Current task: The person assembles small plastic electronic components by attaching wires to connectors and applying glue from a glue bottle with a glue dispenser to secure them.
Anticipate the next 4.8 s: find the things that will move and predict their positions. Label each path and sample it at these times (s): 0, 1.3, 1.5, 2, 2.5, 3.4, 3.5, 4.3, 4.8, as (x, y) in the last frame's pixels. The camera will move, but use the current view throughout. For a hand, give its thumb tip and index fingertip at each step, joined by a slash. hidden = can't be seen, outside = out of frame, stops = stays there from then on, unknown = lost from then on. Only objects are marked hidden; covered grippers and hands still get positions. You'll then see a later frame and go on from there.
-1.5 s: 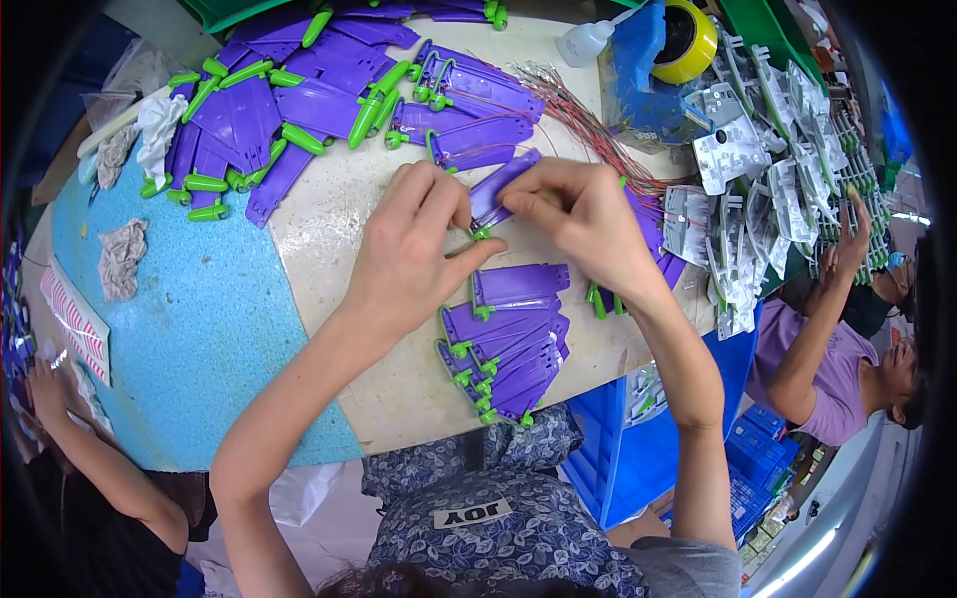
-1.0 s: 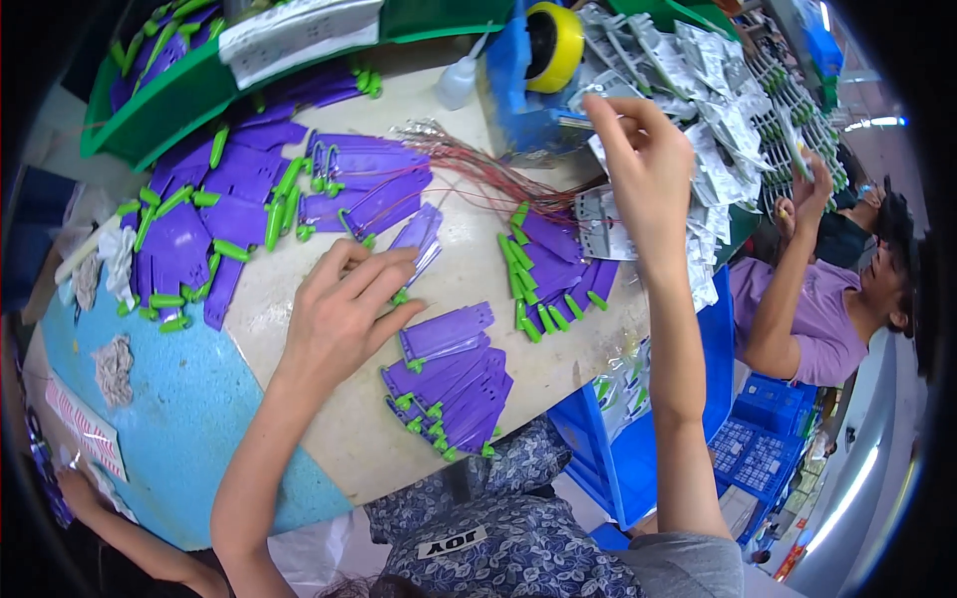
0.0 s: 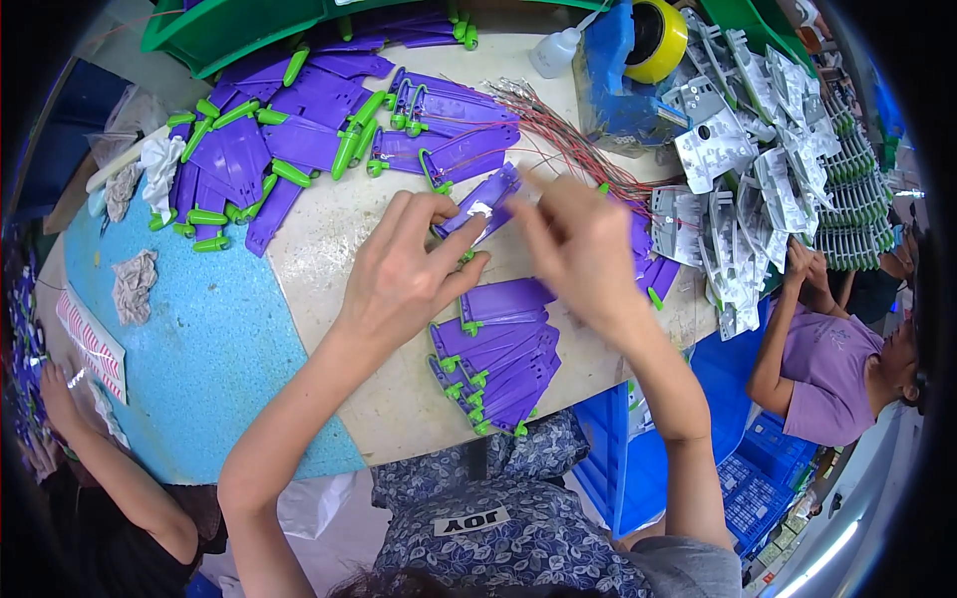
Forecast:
purple plastic wing with green tip: (481, 203) (452, 170) stops
purple plastic wing with green tip: (505, 300) (487, 241) (490, 242) (484, 227) (502, 220) (503, 213) (507, 214) (487, 201) (466, 181)
purple plastic wing with green tip: hidden hidden hidden hidden hidden hidden hidden (487, 323) (502, 234)
left hand: (473, 262)/(475, 223) (482, 274)/(469, 203) (484, 274)/(471, 207) (475, 275)/(462, 239) (478, 280)/(457, 257) (477, 274)/(474, 246) (485, 271)/(493, 228) (470, 247)/(482, 221) (475, 277)/(481, 226)
right hand: (517, 206)/(517, 191) (491, 252)/(489, 239) (486, 265)/(481, 253) (505, 232)/(506, 229) (512, 273)/(508, 273) (663, 127)/(647, 140) (661, 128)/(655, 143) (514, 77)/(523, 81) (505, 264)/(510, 245)

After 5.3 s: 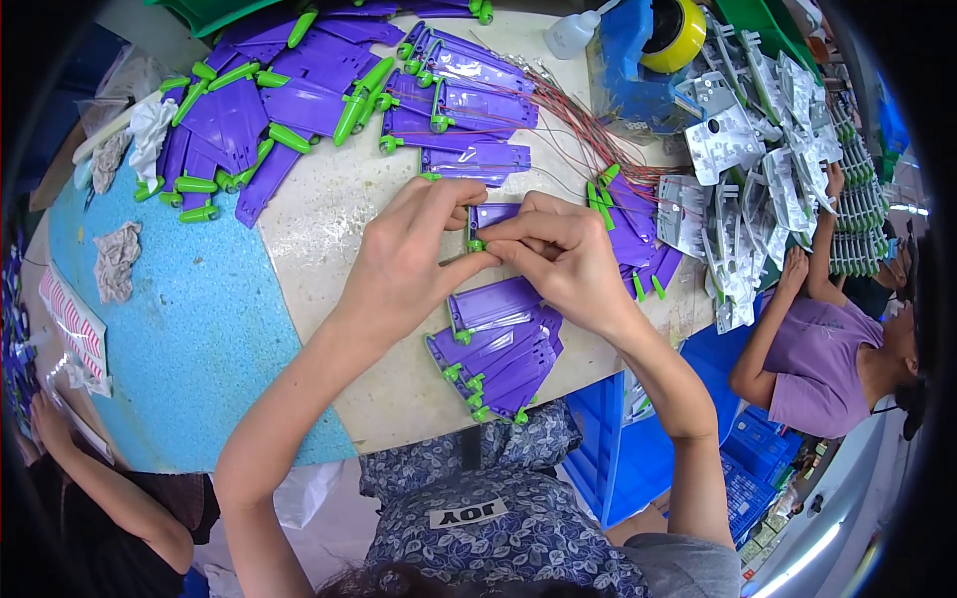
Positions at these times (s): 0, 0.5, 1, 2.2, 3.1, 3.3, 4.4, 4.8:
purple plastic wing with green tip: (496, 221) (501, 199) (513, 193) (497, 196) (498, 201) (498, 201) (475, 156) (474, 156)
purple plastic wing with green tip: (498, 303) (498, 303) (498, 303) (498, 303) (498, 303) (498, 303) (498, 303) (481, 234)
green plastic bin with paper label: (224, 12) (224, 12) (224, 12) (224, 12) outside (217, 15) stops
left hand: (487, 255)/(479, 191) (490, 261)/(459, 239) (495, 259)/(529, 182) (484, 253)/(491, 217) outside (296, 13)/outside (448, 219)/(450, 175) (471, 268)/(476, 201)
right hand: (496, 251)/(486, 236) (518, 205)/(525, 202) (695, 78)/(680, 97) (521, 197)/(517, 170) outside (545, 28)/(546, 32) (652, 253)/(672, 234) (484, 226)/(489, 220)

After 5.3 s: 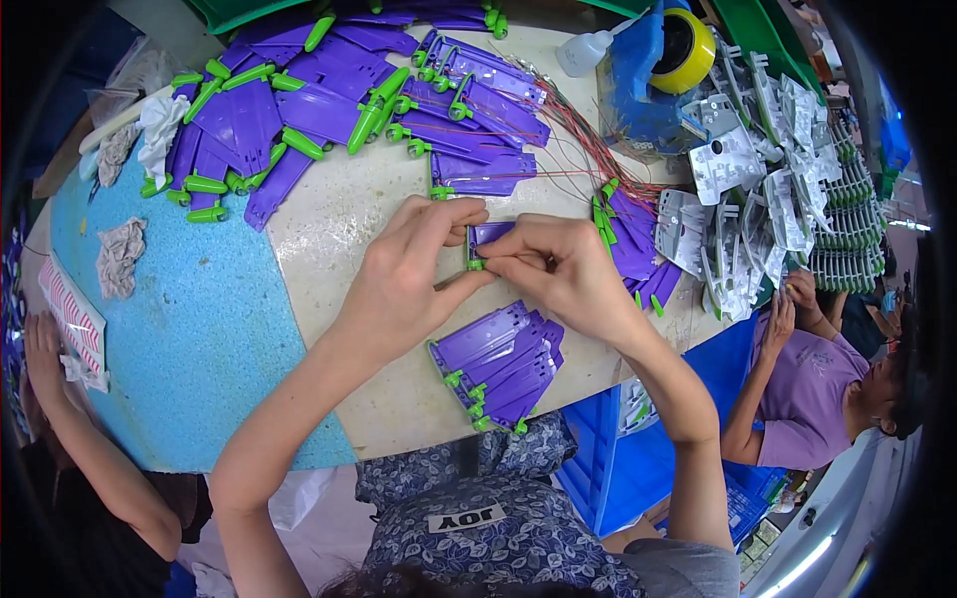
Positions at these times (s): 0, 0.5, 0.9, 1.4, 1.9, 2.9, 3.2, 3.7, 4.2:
purple plastic wing with green tip: (495, 239) (496, 236) (497, 224) (500, 220) (499, 220) (495, 220) (492, 216) (496, 215) (466, 178)
left hand: (481, 276)/(478, 205) (483, 279)/(481, 218) (476, 276)/(464, 240) (485, 283)/(467, 262) (485, 279)/(459, 264) (478, 280)/(499, 209) (480, 263)/(496, 188) (482, 274)/(480, 245) (469, 280)/(460, 233)
right hand: (498, 267)/(494, 259) (501, 265)/(486, 255) (512, 239)/(510, 239) (535, 215)/(534, 207) (522, 217)/(526, 212) (697, 120)/(685, 139) (611, 213)/(595, 221) (511, 236)/(516, 219) (565, 93)/(564, 97)

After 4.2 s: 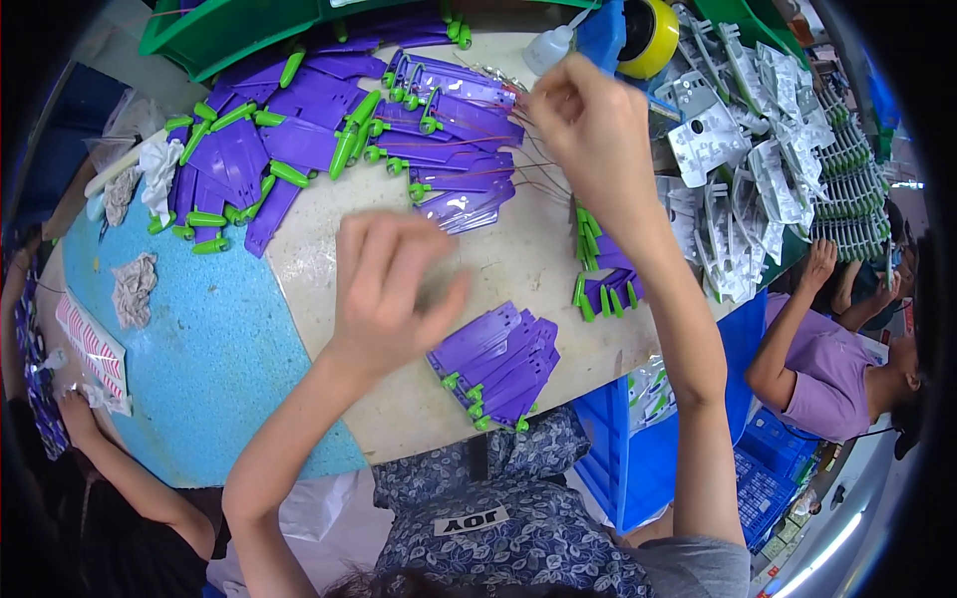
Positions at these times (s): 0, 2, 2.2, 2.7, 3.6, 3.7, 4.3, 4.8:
purple plastic wing with green tip: (474, 338) (478, 260) (487, 232) (501, 231) (506, 232) (498, 231) (487, 233) (473, 211)
purple plastic wing with green tip: hidden (486, 338) (486, 338) (486, 338) (486, 338) (486, 338) (486, 338) (488, 269)
left hand: (463, 287)/(447, 243) (482, 289)/(470, 245) (483, 287)/(457, 273) (480, 293)/(450, 267) (482, 285)/(502, 217) (480, 284)/(494, 206) (475, 271)/(483, 244) (462, 311)/(467, 276)
right hand: (537, 95)/(538, 99) (492, 276)/(482, 268) (508, 240)/(510, 239) (515, 262)/(509, 259) (656, 125)/(647, 144) (643, 153)/(632, 175) (521, 192)/(514, 176) (579, 218)/(582, 199)

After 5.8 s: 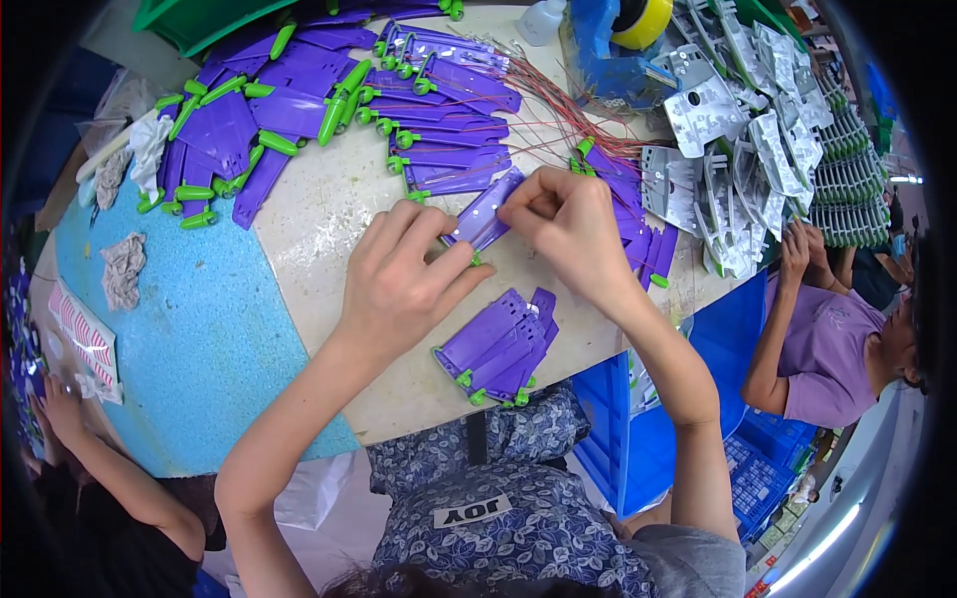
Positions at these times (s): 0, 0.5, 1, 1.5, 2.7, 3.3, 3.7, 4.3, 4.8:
purple plastic wing with green tip: (487, 211) (495, 214) (489, 212) (479, 205) (449, 169) stops
purple plastic wing with green tip: (481, 330) (481, 330) (481, 330) (481, 330) (489, 227) (477, 238) (477, 214) (499, 211) (487, 220)
left hand: (471, 272)/(447, 258) (475, 272)/(506, 206) (476, 260)/(492, 166) (467, 256)/(478, 213) (466, 259)/(471, 206) (473, 270)/(462, 201) (471, 269)/(459, 222) (475, 283)/(441, 259) (480, 262)/(487, 188)
right hand: (511, 217)/(518, 216) (658, 64)/(651, 78) (496, 255)/(480, 241) (539, 127)/(547, 109) (523, 248)/(531, 218) (486, 258)/(473, 249) (494, 221)/(502, 222) (663, 54)/(648, 71) (617, 123)/(634, 136)

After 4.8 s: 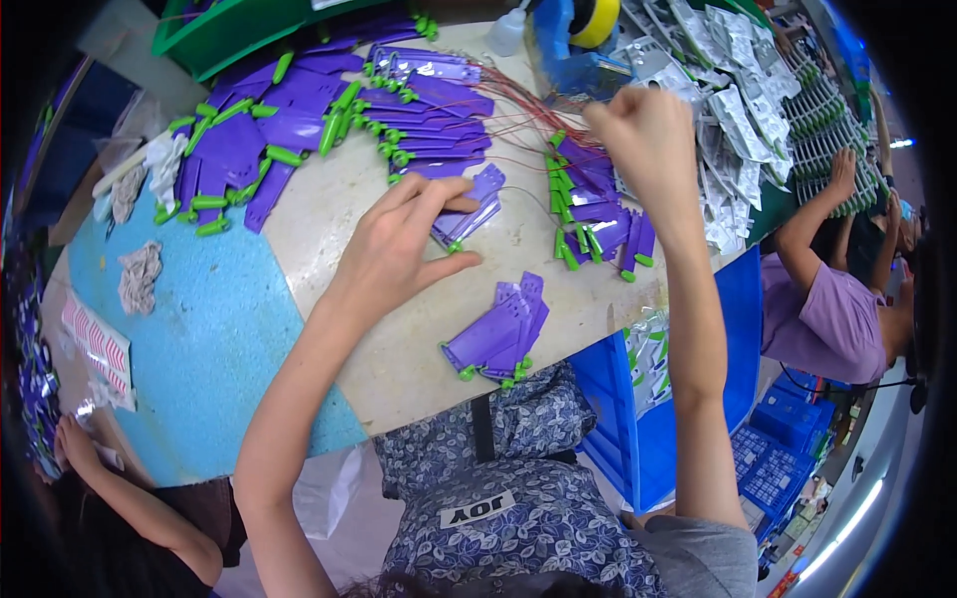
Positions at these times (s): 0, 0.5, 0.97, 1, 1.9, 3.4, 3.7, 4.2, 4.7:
purple plastic wing with green tip: (468, 208) (469, 203) (447, 180) stops
purple plastic wing with green tip: (481, 338) (481, 338) (484, 338) (479, 335) (467, 242) (471, 234) (471, 216) stops
left hand: (471, 255)/(470, 185) (460, 261)/(461, 223) (465, 375)/(480, 340) (463, 376)/(482, 345) (467, 267)/(463, 205) (467, 266)/(455, 217) (466, 272)/(444, 253) (474, 273)/(492, 208) (474, 258)/(479, 177)
right hand: (581, 115)/(601, 127) (480, 231)/(470, 214) (459, 57)/(461, 60) (460, 57)/(462, 61) (472, 244)/(474, 231) (476, 251)/(469, 243) (486, 213)/(497, 213) (607, 59)/(611, 82) (502, 251)/(478, 242)

